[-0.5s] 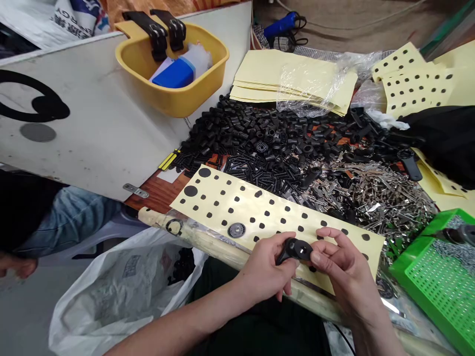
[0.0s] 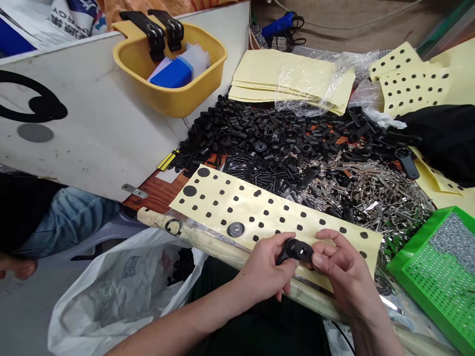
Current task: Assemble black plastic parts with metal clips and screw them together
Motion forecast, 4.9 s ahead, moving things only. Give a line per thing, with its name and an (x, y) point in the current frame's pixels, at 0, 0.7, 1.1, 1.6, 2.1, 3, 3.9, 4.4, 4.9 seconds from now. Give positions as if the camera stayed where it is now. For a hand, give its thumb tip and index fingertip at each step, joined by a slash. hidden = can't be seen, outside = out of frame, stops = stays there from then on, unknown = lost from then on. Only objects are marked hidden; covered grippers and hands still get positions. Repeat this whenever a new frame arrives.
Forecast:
black plastic holder with metal clip: (296, 250) (293, 250) (292, 249) (292, 249) (291, 247) (292, 248) (289, 260) (173, 255) hidden
left hand: (297, 266)/(297, 235) (299, 266)/(298, 237) (298, 265)/(299, 238) (298, 264)/(300, 238) (301, 258)/(302, 242) (292, 244)/(300, 242) (294, 273)/(302, 248) (166, 267)/(175, 254) (185, 280)/(186, 282)
right hand: (315, 255)/(319, 238) (307, 251)/(316, 236) (307, 250)/(318, 235) (306, 249)/(318, 237) (305, 248)/(316, 236) (301, 249)/(311, 240) (295, 268)/(299, 282) (291, 236)/(299, 249) (258, 242)/(256, 244)

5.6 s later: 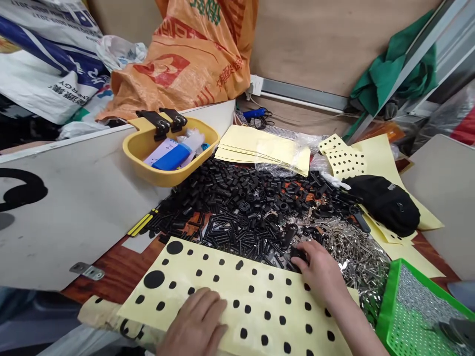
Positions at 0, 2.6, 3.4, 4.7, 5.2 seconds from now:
black plastic sleeve with threaded pin: hidden (177, 221) (201, 275) (235, 330) (236, 345)
right hand: (295, 257)/(293, 251) (298, 253)/(298, 249) (226, 221)/(227, 219) unknown

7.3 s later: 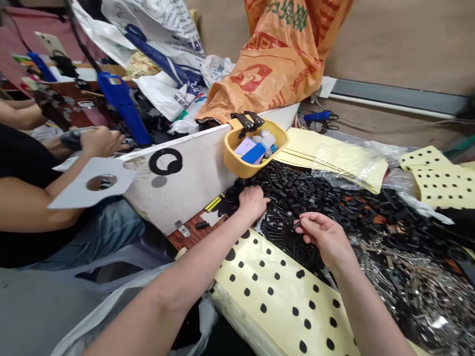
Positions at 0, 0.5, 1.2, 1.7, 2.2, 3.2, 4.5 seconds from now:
black plastic sleeve with threaded pin: hidden (295, 233) (324, 312) (331, 331) (341, 354) outside (337, 354)
left hand: (269, 196)/(262, 193) (297, 239)/(298, 233) (336, 328)/(331, 311) unknown
right hand: (299, 218)/(300, 219) (334, 274)/(332, 274) (354, 332)/(339, 324) unknown

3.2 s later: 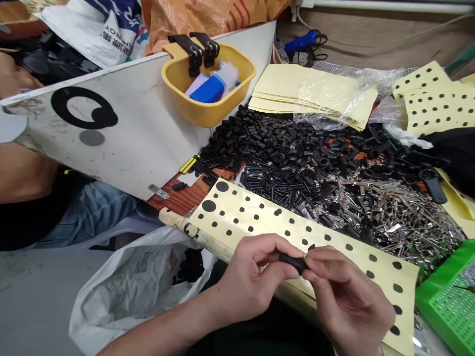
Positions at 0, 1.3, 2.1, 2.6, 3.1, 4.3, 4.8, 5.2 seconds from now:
black plastic sleeve with threaded pin: (292, 261) (292, 260) (288, 260) (286, 257) (286, 253) (284, 257) (278, 246) (274, 245)
left hand: (293, 268)/(302, 262) (289, 263)/(305, 266) (289, 267)/(297, 266) (289, 263)/(294, 260) (295, 263)/(293, 257) (290, 264)/(293, 261) (285, 255)/(284, 244) (281, 253)/(277, 242)
right hand: (309, 267)/(309, 277) (309, 263)/(308, 274) (303, 266)/(303, 279) (297, 262)/(299, 268) (301, 258)/(297, 263) (293, 261)/(299, 273) (291, 251)/(288, 252) (289, 248)/(284, 253)

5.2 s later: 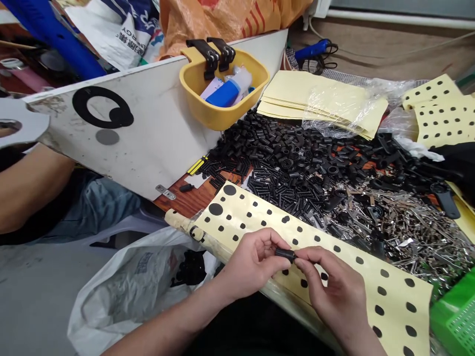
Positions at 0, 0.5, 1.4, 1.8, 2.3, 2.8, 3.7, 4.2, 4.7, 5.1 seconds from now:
black plastic sleeve with threaded pin: (285, 254) (280, 253) (283, 260) (285, 263) (283, 255) (283, 260) (284, 260) (261, 247) (191, 198) (196, 195)
left hand: (292, 263)/(288, 252) (287, 265)/(283, 255) (283, 260)/(290, 267) (288, 272)/(289, 265) (288, 265)/(288, 255) (286, 267)/(288, 261) (283, 263)/(289, 264) (271, 262)/(261, 243) (193, 198)/(196, 198) (192, 196)/(189, 190)
right hand: (300, 258)/(296, 263) (299, 261)/(288, 262) (290, 259)/(290, 265) (306, 270)/(293, 275) (300, 262)/(295, 260) (298, 267)/(297, 276) (291, 262)/(293, 272) unknown

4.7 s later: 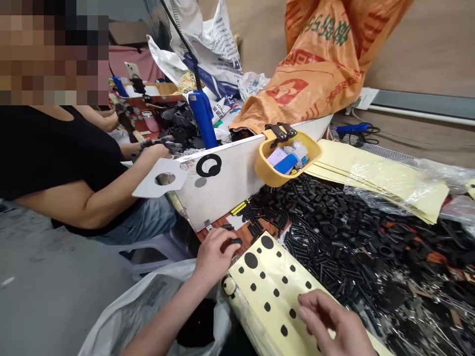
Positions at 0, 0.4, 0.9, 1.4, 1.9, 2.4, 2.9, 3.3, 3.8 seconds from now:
black plastic sleeve with threaded pin: hidden hidden (301, 287) (309, 302) (330, 307) (347, 348) (346, 346) (351, 354) outside
left hand: (236, 242)/(237, 243) (232, 239)/(231, 231) (304, 282)/(306, 284) (317, 316)/(316, 309) (330, 301)/(329, 304) outside/(358, 354) (360, 355)/(349, 344) outside outside
right hand: (298, 305)/(301, 318) (294, 212)/(292, 211) (309, 287)/(297, 281) (314, 243)/(315, 245) (355, 319)/(352, 309) outside outside outside outside

